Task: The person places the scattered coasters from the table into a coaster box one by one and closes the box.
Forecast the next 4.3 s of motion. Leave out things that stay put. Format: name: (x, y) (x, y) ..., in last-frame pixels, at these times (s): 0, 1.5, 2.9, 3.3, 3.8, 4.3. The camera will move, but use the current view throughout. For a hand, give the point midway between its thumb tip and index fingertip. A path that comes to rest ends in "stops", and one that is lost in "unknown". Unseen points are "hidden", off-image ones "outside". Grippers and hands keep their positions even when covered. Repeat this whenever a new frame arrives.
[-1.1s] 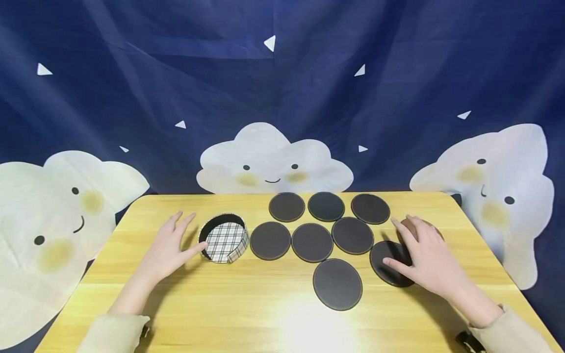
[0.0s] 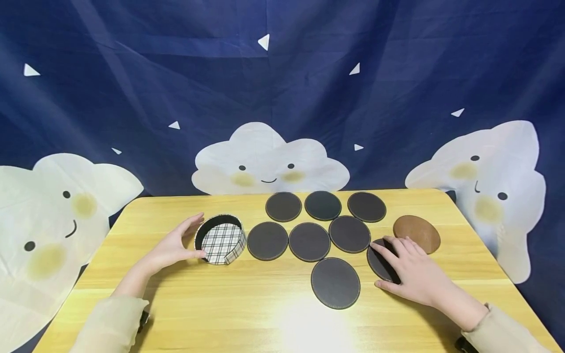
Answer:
black round coaster: (390, 261) (383, 248) (330, 222) (305, 218) (263, 219) (228, 228)
right hand: (373, 264) (368, 246) (314, 222) (289, 218) (246, 222) (210, 232)

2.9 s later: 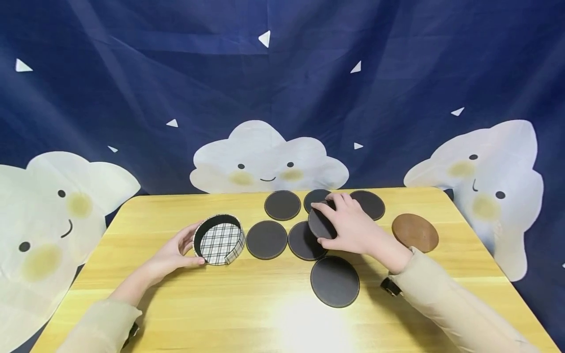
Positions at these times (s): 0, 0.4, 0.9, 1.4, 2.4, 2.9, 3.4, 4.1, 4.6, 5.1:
black round coaster: (330, 222) (305, 217) (263, 218) (228, 227) (217, 240) stops
right hand: (314, 222) (289, 218) (246, 222) (210, 232) (201, 244) (203, 243) (216, 242) (246, 238) (248, 245) (248, 245)

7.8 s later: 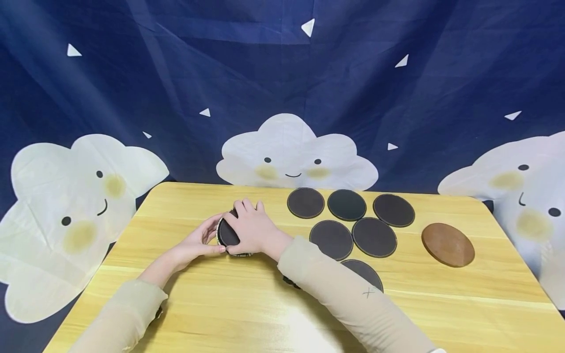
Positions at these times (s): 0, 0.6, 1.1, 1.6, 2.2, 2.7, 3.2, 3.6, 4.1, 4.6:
right hand: (223, 234) (224, 233) (226, 232) (241, 219) (265, 206) (283, 206) (289, 204) stops

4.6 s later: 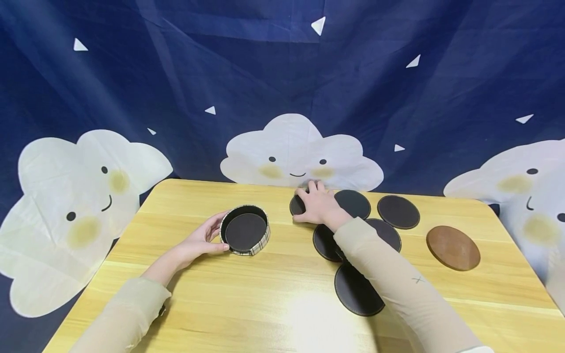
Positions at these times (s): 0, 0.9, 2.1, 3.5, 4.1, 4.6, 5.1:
black round coaster: (308, 203) (295, 204) (254, 216) (243, 227) stops
right hand: (293, 206) (280, 203) (237, 221) (227, 234) (227, 233) (228, 234) (237, 230)

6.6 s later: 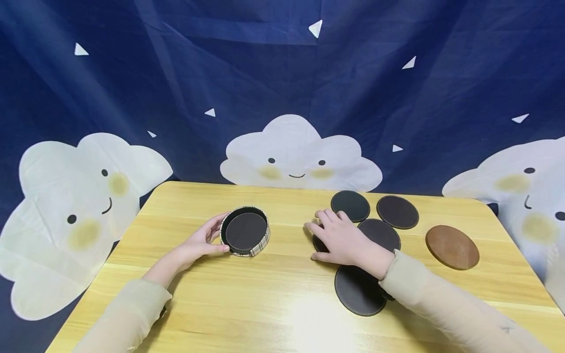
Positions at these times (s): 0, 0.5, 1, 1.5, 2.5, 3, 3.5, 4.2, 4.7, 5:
black round coaster: (334, 241) (334, 242) (334, 241) (334, 241) (312, 224) (295, 216) (278, 217) (255, 221) (248, 225) (244, 227)
right hand: (306, 242) (313, 244) (313, 243) (314, 243) (293, 225) (276, 219) (258, 219) (235, 224) (229, 229) (227, 232)

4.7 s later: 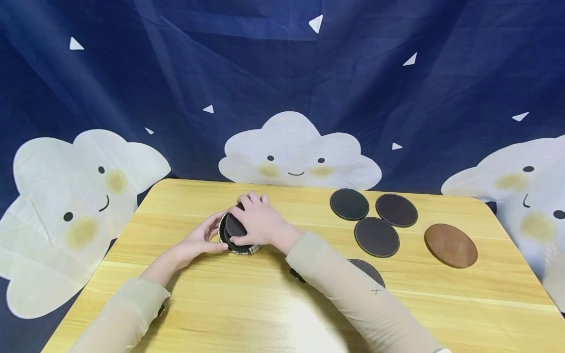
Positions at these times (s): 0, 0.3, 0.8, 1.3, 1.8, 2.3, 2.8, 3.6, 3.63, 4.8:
right hand: (227, 227) (226, 230) (224, 231) (224, 230) (227, 229) (247, 220) (274, 214) (317, 207) (319, 206) (332, 203)

